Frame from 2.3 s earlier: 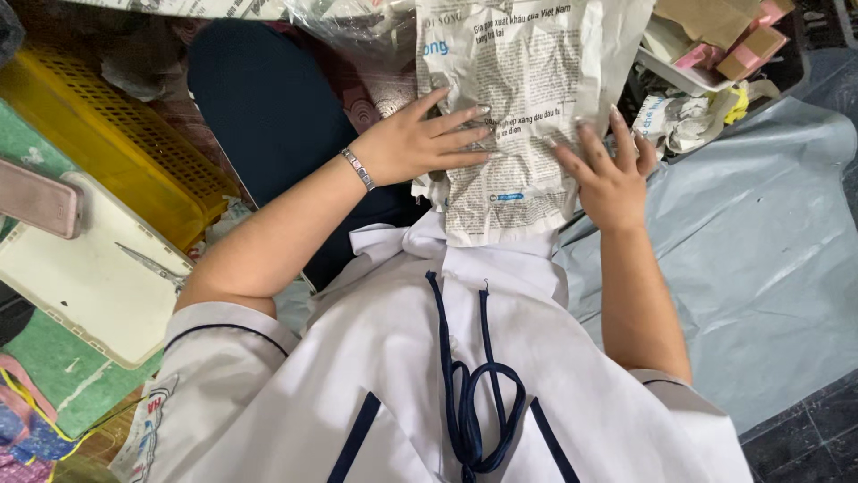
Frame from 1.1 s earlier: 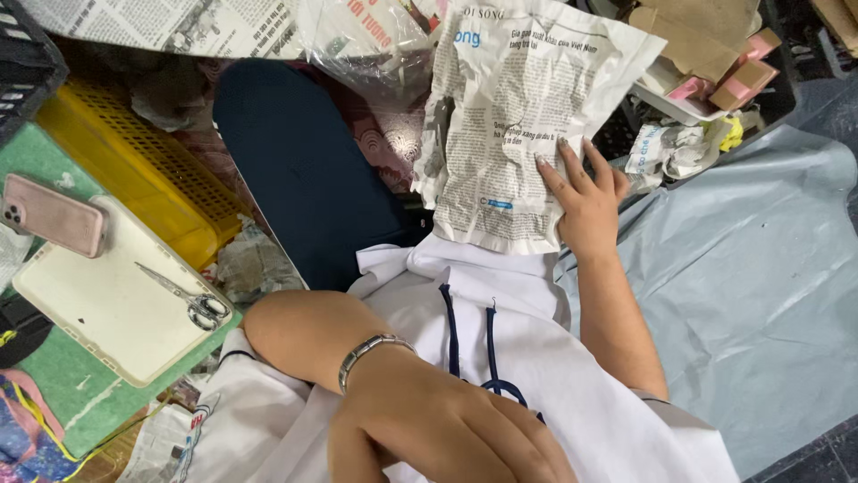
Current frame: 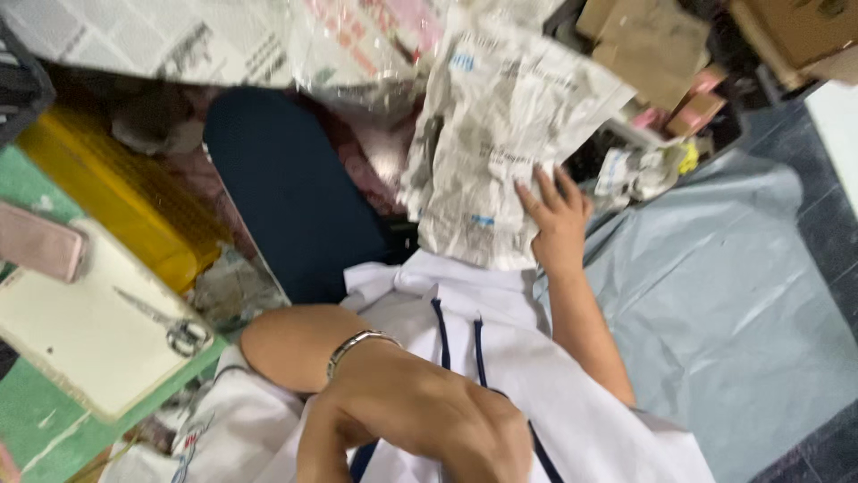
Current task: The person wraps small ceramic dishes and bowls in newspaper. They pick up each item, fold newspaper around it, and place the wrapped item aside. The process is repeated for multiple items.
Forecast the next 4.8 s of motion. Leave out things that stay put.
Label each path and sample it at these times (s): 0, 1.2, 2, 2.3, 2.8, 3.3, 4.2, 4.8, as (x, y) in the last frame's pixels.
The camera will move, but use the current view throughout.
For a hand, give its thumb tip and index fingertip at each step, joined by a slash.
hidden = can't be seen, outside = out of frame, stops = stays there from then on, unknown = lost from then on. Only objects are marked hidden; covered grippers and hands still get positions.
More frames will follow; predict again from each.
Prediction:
newspaper sheet with black headlines: (504, 148) (509, 160) (503, 153) (504, 153) (507, 155) (489, 156) (492, 160) (500, 162)
left hand: (342, 480)/(479, 482) (424, 181)/(434, 182) (431, 202)/(436, 189) (430, 182)/(427, 179) (419, 163)/(420, 171) (420, 150)/(407, 169) (428, 140)/(419, 117) (494, 223)/(516, 171)
right hand: (546, 213)/(520, 184) (548, 213)/(541, 206) (542, 206)/(543, 199) (547, 190)/(548, 182) (557, 209)/(564, 194) (557, 180)/(550, 187) (560, 165)/(561, 169) (570, 161)/(576, 155)

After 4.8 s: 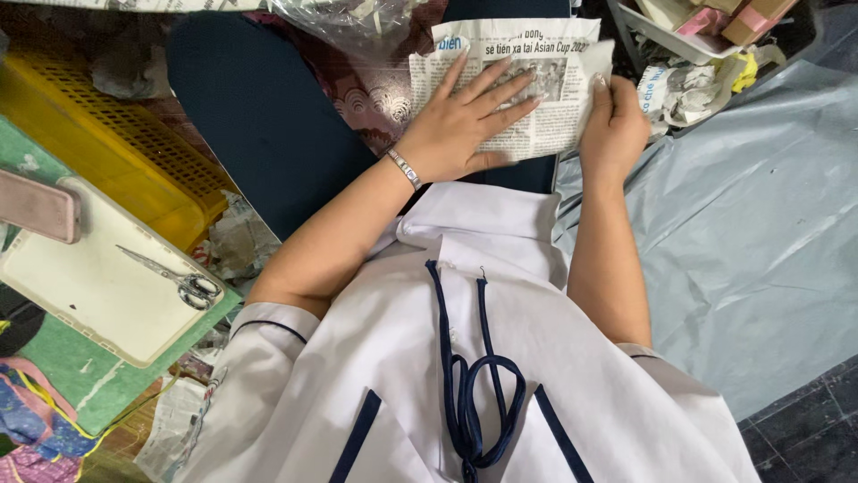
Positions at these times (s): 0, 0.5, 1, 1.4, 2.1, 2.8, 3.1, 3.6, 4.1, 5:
newspaper sheet with black headlines: (516, 89) (518, 66) (513, 77) (516, 72) (506, 109) (503, 96) (497, 99) outside outside hidden
left hand: (510, 165)/(536, 101) (511, 128)/(519, 66) (491, 119)/(453, 38) (441, 101)/(416, 72) (440, 159)/(430, 89) (477, 100)/(461, 100) (468, 107)/(417, 39) outside outside outside
right hand: (604, 80)/(611, 70) (480, 124)/(478, 83) (547, 83)/(571, 28) (499, 157)/(500, 126) (529, 155)/(514, 138) (546, 100)/(555, 110) (526, 118)/(540, 90) outside outside outside

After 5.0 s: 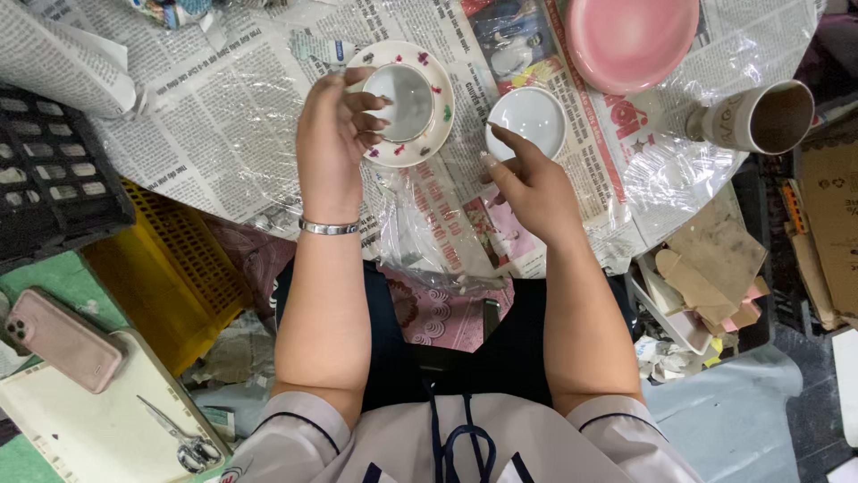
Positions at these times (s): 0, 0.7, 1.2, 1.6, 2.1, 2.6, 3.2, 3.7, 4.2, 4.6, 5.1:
newspaper sheet with red SAIGON masthead: hidden outside outside (500, 173) (484, 167) (486, 165) (498, 172) (490, 188) (485, 192) (501, 200) (505, 192)
left hand: (333, 81)/(361, 77) (442, 104)/(431, 76) (377, 69)/(350, 26) (491, 167)/(497, 115) (468, 162)/(470, 137) (405, 148)/(441, 122) (450, 150)/(456, 130) (441, 156)/(446, 131) (430, 151)/(453, 133) (466, 154)/(476, 137) (465, 162)/(481, 137)
right hand: (489, 165)/(499, 129) (450, 35)/outside outside (516, 179)/(564, 165) (494, 200)/(513, 167) (534, 205)/(536, 199) (476, 220)/(494, 180) (485, 226)/(506, 212) (490, 217)/(509, 185) (503, 208)/(512, 182) (643, 160)/(618, 144)

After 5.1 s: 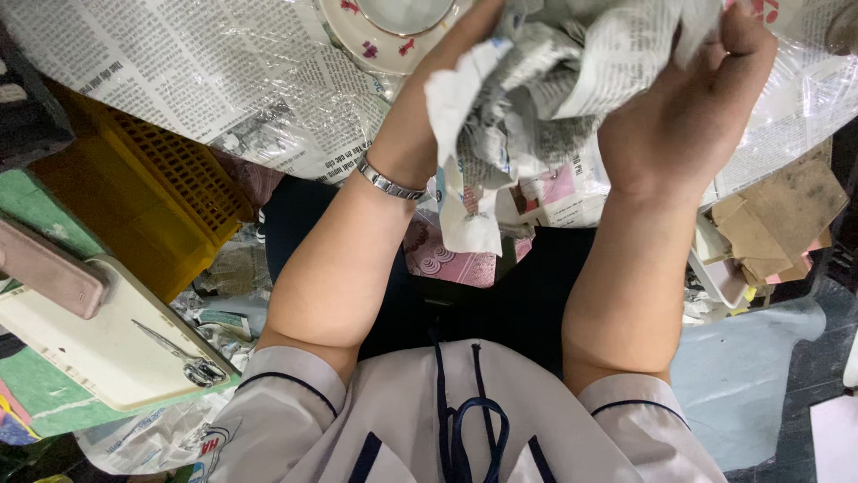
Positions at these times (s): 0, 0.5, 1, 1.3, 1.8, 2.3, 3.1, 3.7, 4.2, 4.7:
newspaper sheet with red SAIGON masthead: (536, 87) (526, 101) (502, 93) (525, 77) (485, 77) (445, 76) (454, 6) outside outside outside
blue and white ceramic cup: hidden hidden hidden hidden hidden (442, 92) (551, 58) (626, 24) hidden hidden
left hand: (483, 31)/outside (491, 19)/outside (411, 28)/(438, 2) (415, 23)/outside (457, 26)/outside (398, 42)/(397, 14) outside outside outside outside
right hand: (757, 49)/(724, 19) (554, 56)/(561, 26) (748, 74)/(751, 5) (824, 80)/outside (464, 142)/(501, 90) (450, 193)/(481, 191) (568, 51)/(579, 1) (667, 29)/(663, 76) unknown

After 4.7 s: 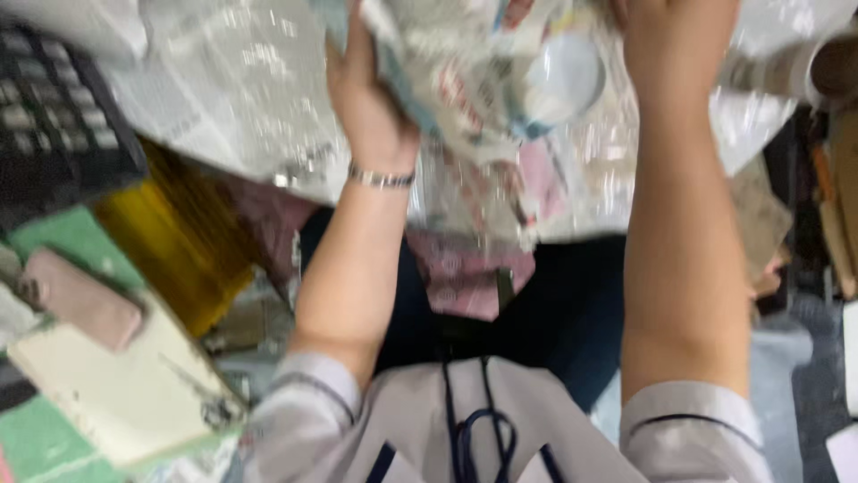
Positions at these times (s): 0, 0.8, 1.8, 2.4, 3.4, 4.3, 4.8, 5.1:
newspaper sheet with red SAIGON masthead: (463, 67) (557, 357) (529, 345) (522, 334) (558, 335) (546, 357) (553, 361) (557, 346)
left hand: (354, 34)/(350, 2) (482, 319)/(490, 295) (530, 391)/(556, 376) (552, 395)/(541, 323) (558, 390)/(591, 335) (495, 397)/(544, 363) (502, 373)/(491, 337) (506, 346)/(499, 294)
right hand: (649, 3)/outside (590, 373)/(598, 352) (612, 370)/(602, 334) (572, 355)/(598, 328) (636, 339)/(626, 317) (572, 405)/(573, 385) (573, 396)/(571, 379) (593, 366)/(598, 353)

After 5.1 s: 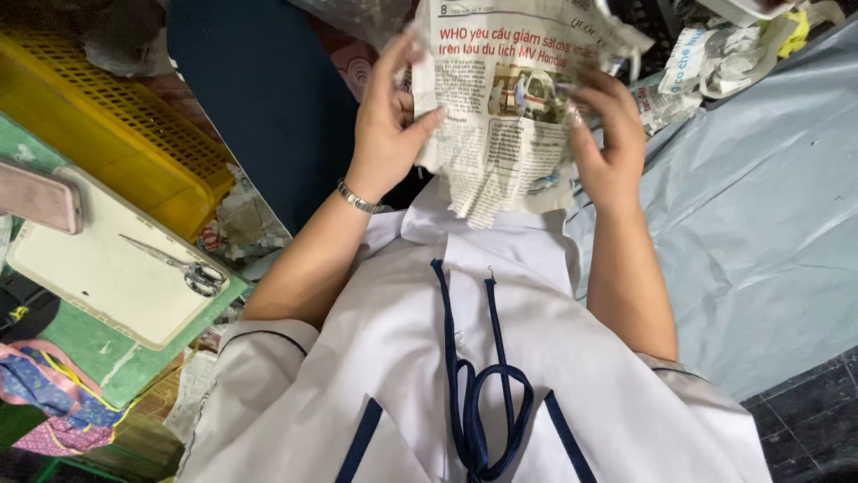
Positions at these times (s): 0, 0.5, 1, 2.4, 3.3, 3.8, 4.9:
newspaper sheet with red SAIGON masthead: (509, 94) (513, 106) (498, 122) (521, 108) (520, 99) (522, 106) (529, 113)
left hand: (446, 115)/(403, 31) (444, 88)/(444, 84) (434, 136)/(467, 130) (452, 140)/(443, 134) (534, 165)/(549, 91) (524, 166)/(511, 80) (516, 156)/(505, 85)
right hand: (570, 112)/(571, 91) (604, 74)/(616, 50) (591, 137)/(588, 156) (558, 135)/(564, 124) (591, 116)/(625, 102) (536, 132)/(549, 83) (600, 147)/(597, 140)

